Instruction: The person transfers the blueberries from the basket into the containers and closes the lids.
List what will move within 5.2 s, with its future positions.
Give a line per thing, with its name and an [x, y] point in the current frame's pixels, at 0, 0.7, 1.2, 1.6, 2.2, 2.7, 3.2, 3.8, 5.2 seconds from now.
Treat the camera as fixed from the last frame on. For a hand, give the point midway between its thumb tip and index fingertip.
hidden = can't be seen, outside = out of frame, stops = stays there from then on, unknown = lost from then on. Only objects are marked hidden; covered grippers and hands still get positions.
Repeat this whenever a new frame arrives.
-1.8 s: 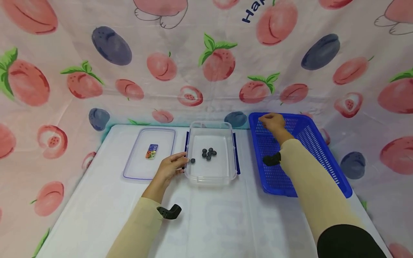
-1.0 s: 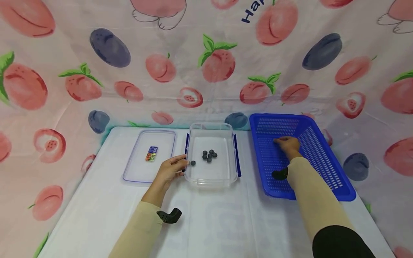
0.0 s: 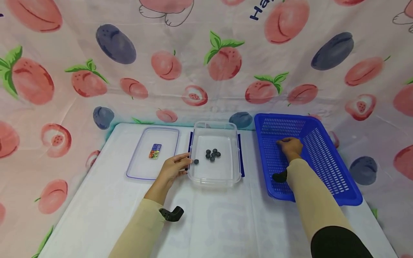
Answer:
dark blueberry: hidden hidden [273, 138] [269, 138] [261, 139] [252, 138] [241, 141] [228, 145] hidden
right hand: [282, 142] [283, 141] [275, 137] [270, 136] [263, 136] [253, 139] [243, 141] [229, 145] [222, 155]

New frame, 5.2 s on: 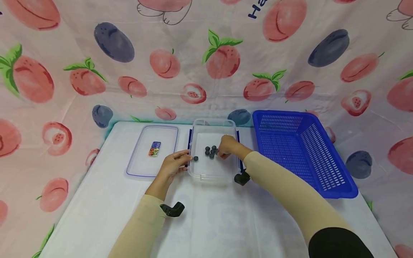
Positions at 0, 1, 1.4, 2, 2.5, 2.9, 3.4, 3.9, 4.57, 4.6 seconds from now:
clear plastic lid with blue trim and label: [154, 150] [154, 150] [154, 150] [154, 150] [154, 150] [154, 150] [154, 152] [145, 152] [142, 148] [143, 148]
left hand: [192, 154] [192, 154] [192, 155] [152, 149] [129, 158] [132, 159] [135, 159] [126, 161] [121, 157] [122, 156]
right hand: [221, 152] [219, 156] [218, 155] [166, 157] [169, 160] [174, 158] [174, 160] [165, 159] [166, 155] [167, 154]

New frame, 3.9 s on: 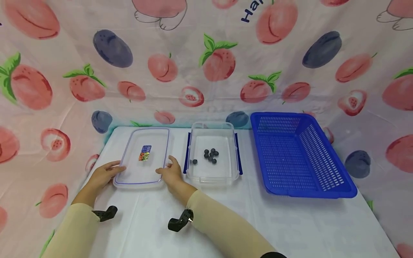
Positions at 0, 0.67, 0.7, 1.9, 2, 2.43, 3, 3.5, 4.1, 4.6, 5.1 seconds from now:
clear plastic lid with blue trim and label: [144, 156] [141, 151] [141, 151] [192, 144] [196, 144] [210, 144] [213, 145] stops
left hand: [126, 165] [120, 160] [121, 160] [171, 151] [175, 151] [189, 151] [194, 152] [194, 152] [194, 153] [194, 154] [192, 144]
right hand: [164, 162] [165, 157] [165, 157] [216, 151] [220, 151] [233, 151] [237, 153] [237, 154] [237, 154] [236, 154] [238, 144]

